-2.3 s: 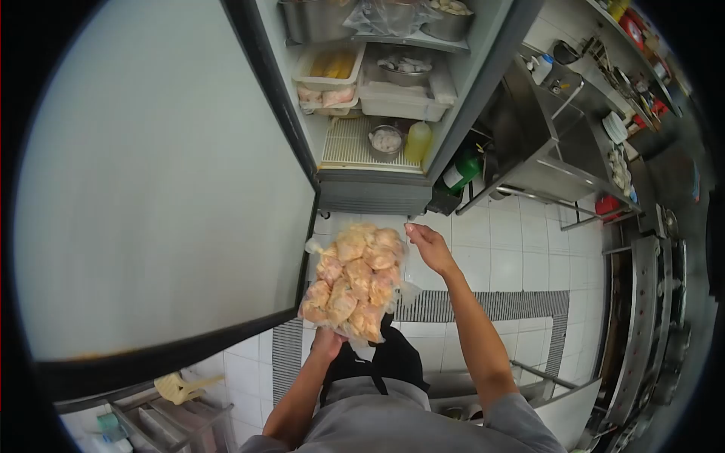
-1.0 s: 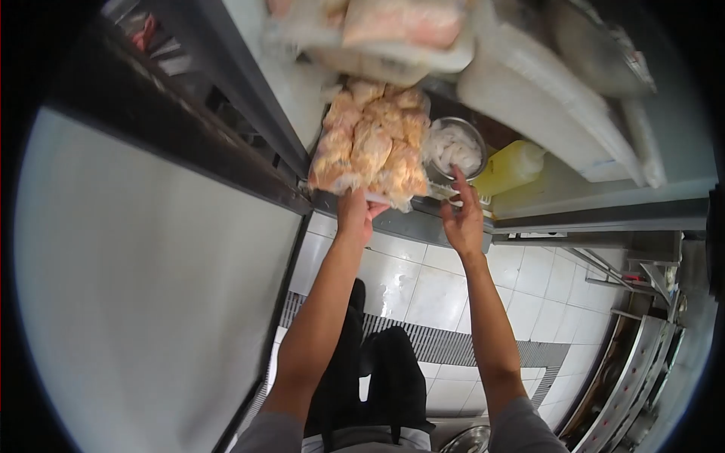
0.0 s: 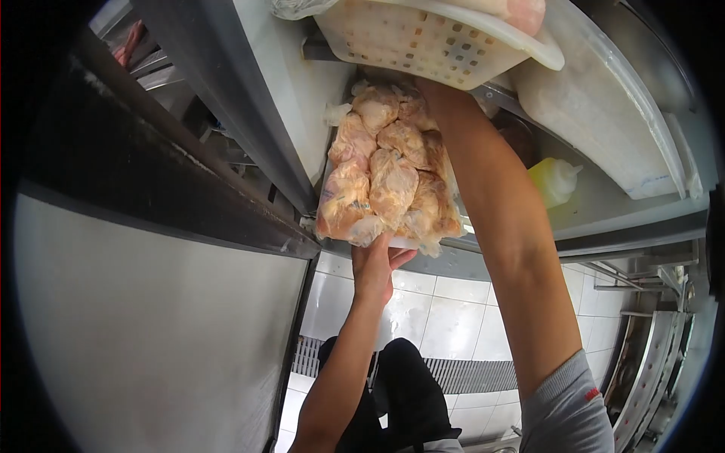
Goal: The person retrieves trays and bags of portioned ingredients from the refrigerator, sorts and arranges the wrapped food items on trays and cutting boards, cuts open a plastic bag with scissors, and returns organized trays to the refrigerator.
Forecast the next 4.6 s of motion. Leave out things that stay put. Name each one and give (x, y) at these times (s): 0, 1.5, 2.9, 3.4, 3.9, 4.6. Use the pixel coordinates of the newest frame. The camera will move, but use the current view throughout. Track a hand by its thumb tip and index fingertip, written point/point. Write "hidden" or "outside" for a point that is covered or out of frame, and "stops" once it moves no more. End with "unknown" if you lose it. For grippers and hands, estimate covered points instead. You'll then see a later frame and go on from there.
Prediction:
tray of bagged raw chicken: (387, 170) (379, 189) (348, 200) stops
clear bag of pale yellow food: hidden (434, 130) outside outside outside hidden
left hand: (388, 227)/(385, 218) (385, 227)/(379, 217) (497, 451)/(488, 438) (469, 377)/(458, 358) (448, 378)/(434, 358) (650, 250)/(645, 247)
right hand: (410, 42)/(410, 42) (464, 109)/(449, 96) outside outside outside (581, 428)/(580, 427)

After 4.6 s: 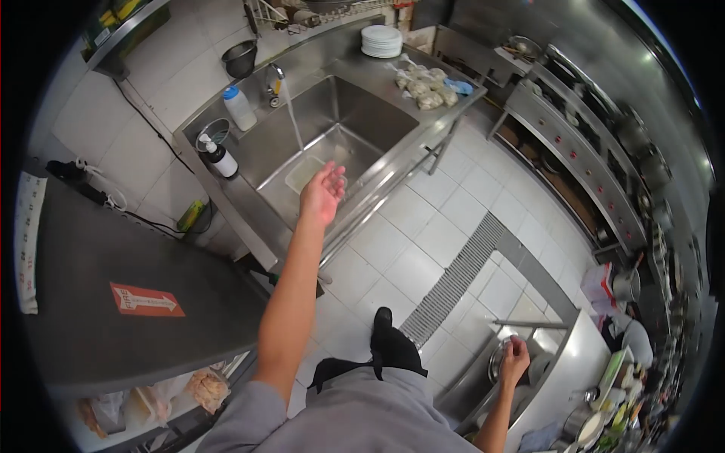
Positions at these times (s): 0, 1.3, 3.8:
white perforated plastic basket: (306, 177) (325, 176) (399, 41)
left hand: (327, 169)/(332, 165) (303, 182)/(296, 179) (360, 63)/(347, 52)
right hand: (510, 341)/(511, 338) (278, 115)/(276, 117) (427, 96)/(426, 98)

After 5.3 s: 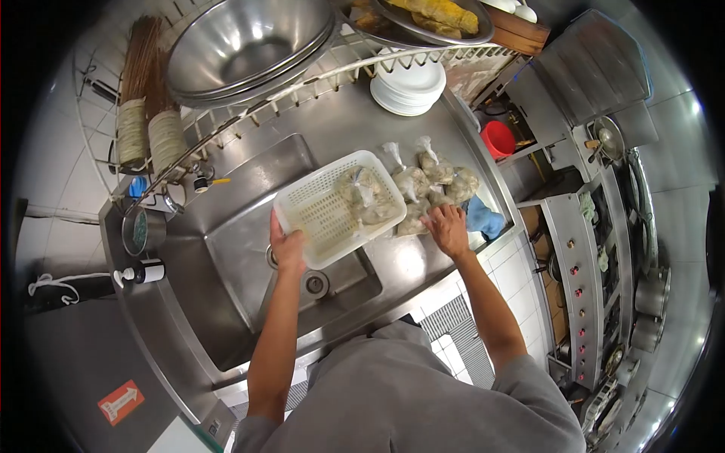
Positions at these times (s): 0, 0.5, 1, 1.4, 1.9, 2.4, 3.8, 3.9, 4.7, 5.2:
white perforated plastic basket: (339, 208) (341, 209) (339, 210) (344, 209) (342, 209) (348, 207) (352, 199) (352, 198) (378, 174) (389, 180)
small knotted bag of food: (359, 186) (356, 187) (359, 184) (361, 183) (364, 183) (368, 180) (367, 175) (367, 174) (402, 157) (404, 156)
small knotted bag of food: (378, 211) (374, 210) (375, 211) (379, 207) (383, 205) (388, 204) (393, 198) (393, 197) (417, 185) hidden
small knotted bag of food: (446, 217) (444, 225) (333, 202) (332, 204) (330, 206) (335, 200) (342, 194) (342, 193) hidden hidden
small knotted bag of food: (412, 220) (412, 220) (415, 234) (417, 244) (362, 219) (362, 220) (369, 211) (368, 207) (387, 186) hidden
small knotted bag of food: (410, 182) (410, 182) (410, 182) (410, 182) (410, 182) (409, 174) (321, 208) (321, 205) hidden hidden
small knotted bag of food: (437, 170) (437, 170) (437, 170) (437, 170) (437, 170) (434, 167) (338, 237) (334, 237) (358, 201) (362, 203)
small knotted bag of food: (462, 185) (462, 185) (462, 185) (462, 185) (462, 185) (462, 185) (462, 185) (462, 185) (464, 168) (385, 175)
left hand: (301, 234)/(281, 204) (306, 232)/(284, 205) (309, 235)/(283, 211) (309, 234)/(284, 209) (310, 231)/(287, 207) (312, 234)/(286, 209) (305, 216)/(299, 208) (308, 216)/(298, 207) (371, 164)/(379, 153) (358, 154)/(363, 143)
right hand: (423, 221)/(432, 213) (452, 176)/(452, 184) (392, 174)/(394, 168) (425, 237)/(433, 220) (389, 232)/(373, 218) (407, 163)/(417, 152) (341, 251)/(337, 245) (355, 254)/(345, 243) (473, 164)/(471, 152) (382, 182)/(396, 165)

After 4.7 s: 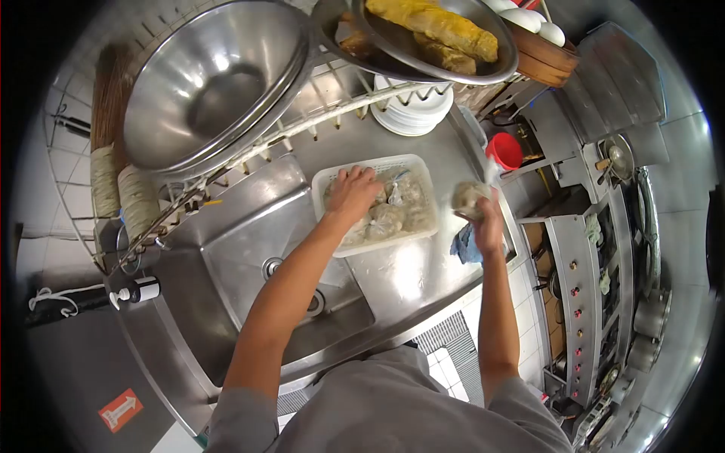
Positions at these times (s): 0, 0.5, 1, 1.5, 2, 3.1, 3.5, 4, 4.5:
white perforated plastic basket: (376, 205) (388, 212) (388, 212) (388, 212) (367, 234) outside outside (153, 422) (139, 405)
small knotted bag of food: (402, 188) (405, 188) (408, 188) (411, 188) hidden outside outside (144, 403) hidden
small knotted bag of food: (417, 216) hidden hidden hidden hidden outside (199, 441) (150, 389) hidden
small knotted bag of food: (385, 220) hidden hidden hidden hidden outside (214, 449) (161, 395) hidden
small knotted bag of food: hidden hidden hidden (354, 203) hidden outside outside (162, 406) hidden
small knotted bag of food: (353, 232) (359, 234) (359, 234) (359, 234) hidden outside outside (171, 407) hidden
small knotted bag of food: (469, 200) (384, 203) (401, 208) (384, 203) hidden outside outside (153, 408) hidden
left hand: (369, 193)/(378, 181) (355, 182)/(360, 170) (387, 204)/(398, 187) (342, 225)/(325, 205) (347, 266)/(338, 246) outside outside (170, 424)/(171, 417) (148, 398)/(154, 382)
right hand: (479, 199)/(477, 184) (380, 212)/(396, 193) (399, 218)/(413, 206) (394, 237)/(414, 193) (334, 292)/(321, 275) outside outside/(221, 445) (170, 402)/(169, 400) (148, 377)/(150, 376)

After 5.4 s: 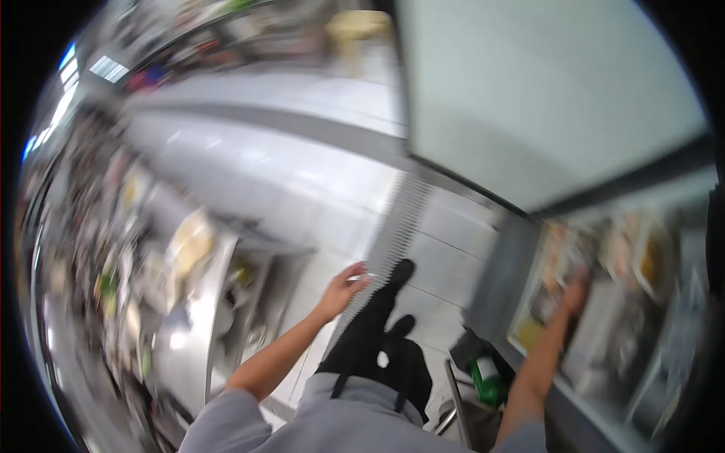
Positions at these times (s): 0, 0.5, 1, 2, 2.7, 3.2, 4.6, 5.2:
white basket of bagged shrimp: (156, 283) (156, 283) (183, 289) (372, 354) (449, 291) (443, 309) hidden hidden
white perforated basket with yellow stains: (650, 258) (650, 258) (650, 258) (650, 258) (650, 258) (536, 280) (135, 321) (128, 327)
wrapped pack of yellow rolls: (651, 260) (651, 260) (651, 260) (651, 260) (651, 260) (535, 287) (126, 325) (120, 330)
left hand: (367, 281)/(363, 264) (186, 310)/(199, 310) (182, 325)/(187, 326) (290, 320)/(303, 303) (416, 291)/(426, 268) (485, 284)/(478, 278) (131, 345)/(133, 346) (131, 350)/(133, 351)
right hand: (574, 274)/(581, 268) (447, 284)/(457, 264) (264, 290)/(264, 271) (342, 360)/(366, 357) (458, 322)/(467, 326) (409, 344)/(427, 347) (134, 296)/(135, 295) (129, 303)/(128, 301)

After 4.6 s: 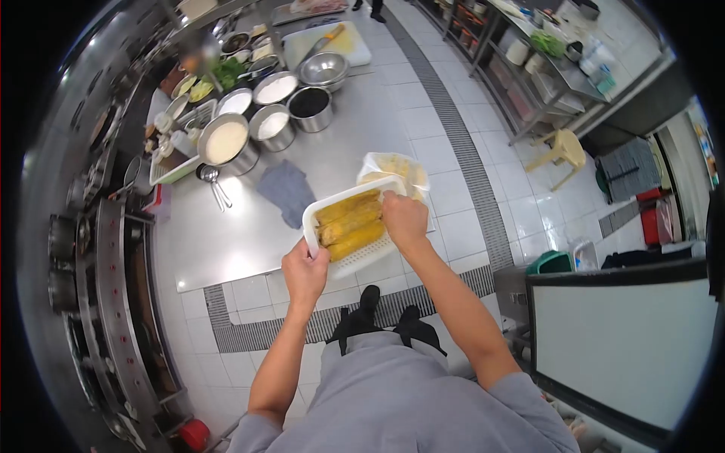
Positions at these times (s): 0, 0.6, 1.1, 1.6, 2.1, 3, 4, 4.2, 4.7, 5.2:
white perforated basket with yellow stains: (356, 226) (326, 209) (313, 182) (314, 178) (307, 177) (307, 177) (293, 141) (303, 150) (374, 165) (400, 121)
wrapped pack of yellow rolls: (350, 224) (322, 209) (308, 181) (311, 177) (305, 176) (308, 192) (345, 224) (348, 229) stops
left hand: (322, 250)/(318, 249) (297, 239)/(295, 240) (274, 190)/(273, 184) (275, 176)/(276, 170) (269, 173)/(269, 167) (270, 170)/(270, 169) (251, 154)/(251, 149) (267, 170)/(269, 168) (347, 186)/(345, 181) (377, 126)/(365, 120)
right hand: (390, 204)/(392, 204) (352, 181)/(352, 176) (334, 167)/(338, 167) (338, 164)/(347, 161) (334, 164)/(338, 162) (309, 194)/(328, 173) (358, 230)/(375, 206) (385, 238)/(396, 215) (529, 238)/(535, 228) (574, 219)/(577, 215)

